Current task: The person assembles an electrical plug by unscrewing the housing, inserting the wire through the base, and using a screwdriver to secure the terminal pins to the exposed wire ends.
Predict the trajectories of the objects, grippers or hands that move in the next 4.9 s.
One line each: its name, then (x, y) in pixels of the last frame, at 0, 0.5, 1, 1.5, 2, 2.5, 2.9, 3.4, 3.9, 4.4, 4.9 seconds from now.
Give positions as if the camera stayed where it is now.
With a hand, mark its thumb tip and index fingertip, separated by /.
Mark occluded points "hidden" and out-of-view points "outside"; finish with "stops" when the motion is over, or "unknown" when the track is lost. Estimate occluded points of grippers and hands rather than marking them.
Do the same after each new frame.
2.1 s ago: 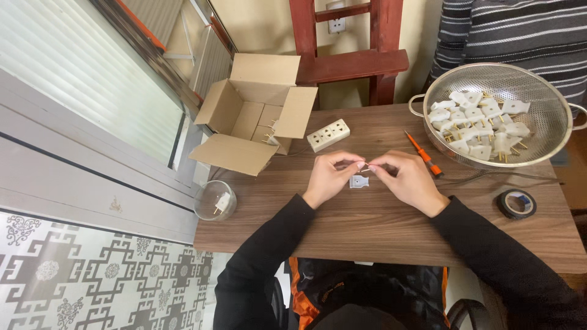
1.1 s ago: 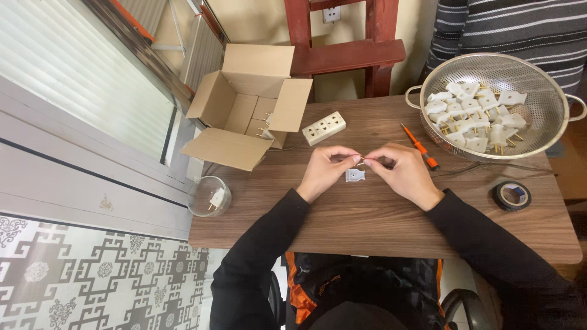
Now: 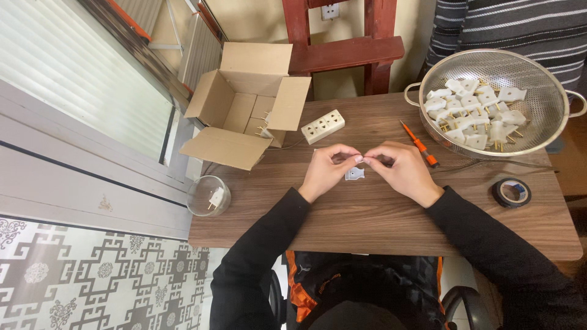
grey electrical cable with red and white wire ends: (453, 169) (453, 168) (462, 158) (460, 164) (456, 166) (450, 171) (437, 174) (433, 172) stops
brass terminal pin: (359, 158) (357, 157) (350, 153) (350, 161) (351, 171) (348, 159) (348, 146) (357, 153) stops
left hand: (361, 159)/(360, 157) (359, 157)/(359, 157) (343, 131)/(347, 126) (348, 160)/(353, 156) (348, 170)/(356, 169) (343, 155)/(343, 160) (349, 149)/(353, 147) (357, 156)/(359, 152) stops
right hand: (365, 160)/(365, 160) (367, 160)/(367, 160) (389, 130)/(391, 134) (388, 137)/(391, 141) (385, 140)/(388, 144) (379, 150)/(380, 152) (363, 164)/(366, 166) (366, 153)/(366, 156) (364, 154)/(363, 156) stops

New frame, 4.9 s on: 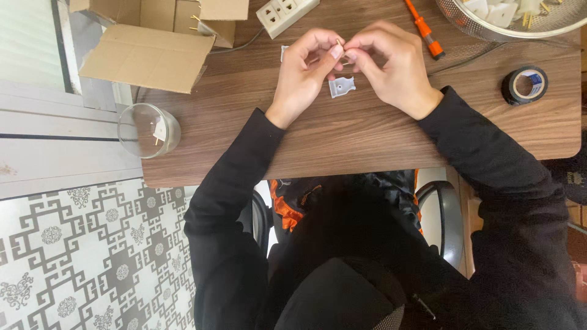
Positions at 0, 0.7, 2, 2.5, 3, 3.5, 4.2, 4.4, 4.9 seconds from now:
brass terminal pin: (340, 41) (335, 40) (327, 37) (326, 35) (333, 40) (338, 44) (340, 45) stops
left hand: (342, 49)/(342, 48) (335, 45)/(338, 45) (328, 39)/(328, 33) (331, 41)/(330, 32) (334, 46)/(337, 35) (339, 50)/(342, 40) (343, 50)/(341, 42) (344, 52)/(341, 43) (346, 55)/(343, 44)
right hand: (347, 48)/(346, 49) (358, 39)/(359, 42) (349, 60)/(354, 60) (357, 53)/(359, 53) (357, 50)/(361, 57) (359, 51)/(363, 56) (359, 53)/(362, 58) stops

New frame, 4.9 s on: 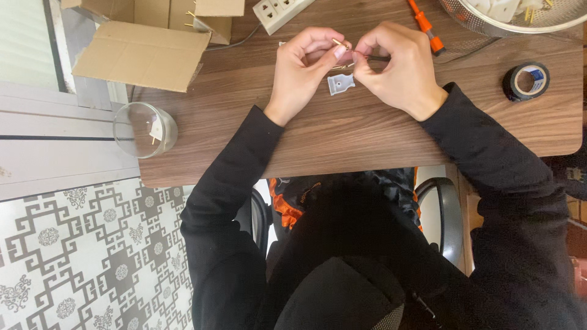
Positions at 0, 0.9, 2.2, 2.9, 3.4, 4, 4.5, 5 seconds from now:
brass terminal pin: (340, 44) (341, 43) (342, 48) (340, 44) (339, 45) (336, 42) (332, 38) (328, 32)
left hand: (344, 51)/(342, 40) (344, 50)/(342, 38) (344, 54)/(349, 49) (343, 51)/(347, 45) (343, 52)/(347, 47) (339, 49)/(344, 41) (337, 46)/(340, 36) (332, 42)/(339, 32)
right hand: (359, 53)/(363, 55) (358, 45)/(362, 51) (357, 48)/(359, 54) (359, 45)/(362, 52) (358, 48)/(359, 54) (361, 44)/(353, 44) (349, 45)/(364, 50) (342, 49)/(360, 47)

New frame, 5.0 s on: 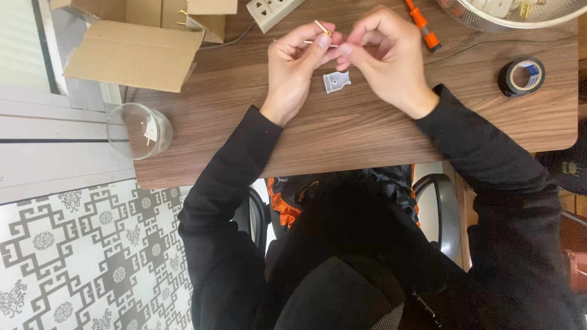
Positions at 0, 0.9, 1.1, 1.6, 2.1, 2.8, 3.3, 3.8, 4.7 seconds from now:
grey electrical cable with red and white wire ends: (438, 60) (450, 59) (449, 61) (454, 59) (441, 67) (441, 66) (445, 78) (452, 70) (448, 77)
brass terminal pin: (323, 28) (330, 37) (329, 36) (329, 34) (335, 37) (335, 33) (336, 47) (337, 40) (338, 37)
left hand: (327, 39)/(334, 28) (335, 46)/(341, 35) (333, 44)/(339, 32) (334, 44)/(337, 32) (336, 50)/(338, 39) (336, 48)/(335, 37) (337, 60)/(338, 50) (337, 54)/(337, 42) (337, 51)/(340, 40)
right hand: (337, 46)/(355, 44) (349, 40)/(361, 39) (353, 38)/(360, 37) (364, 22)/(364, 20) (343, 35)/(343, 39) (340, 38)/(341, 36) (344, 55)/(343, 49) (344, 50)/(345, 45) (346, 51)/(347, 46)

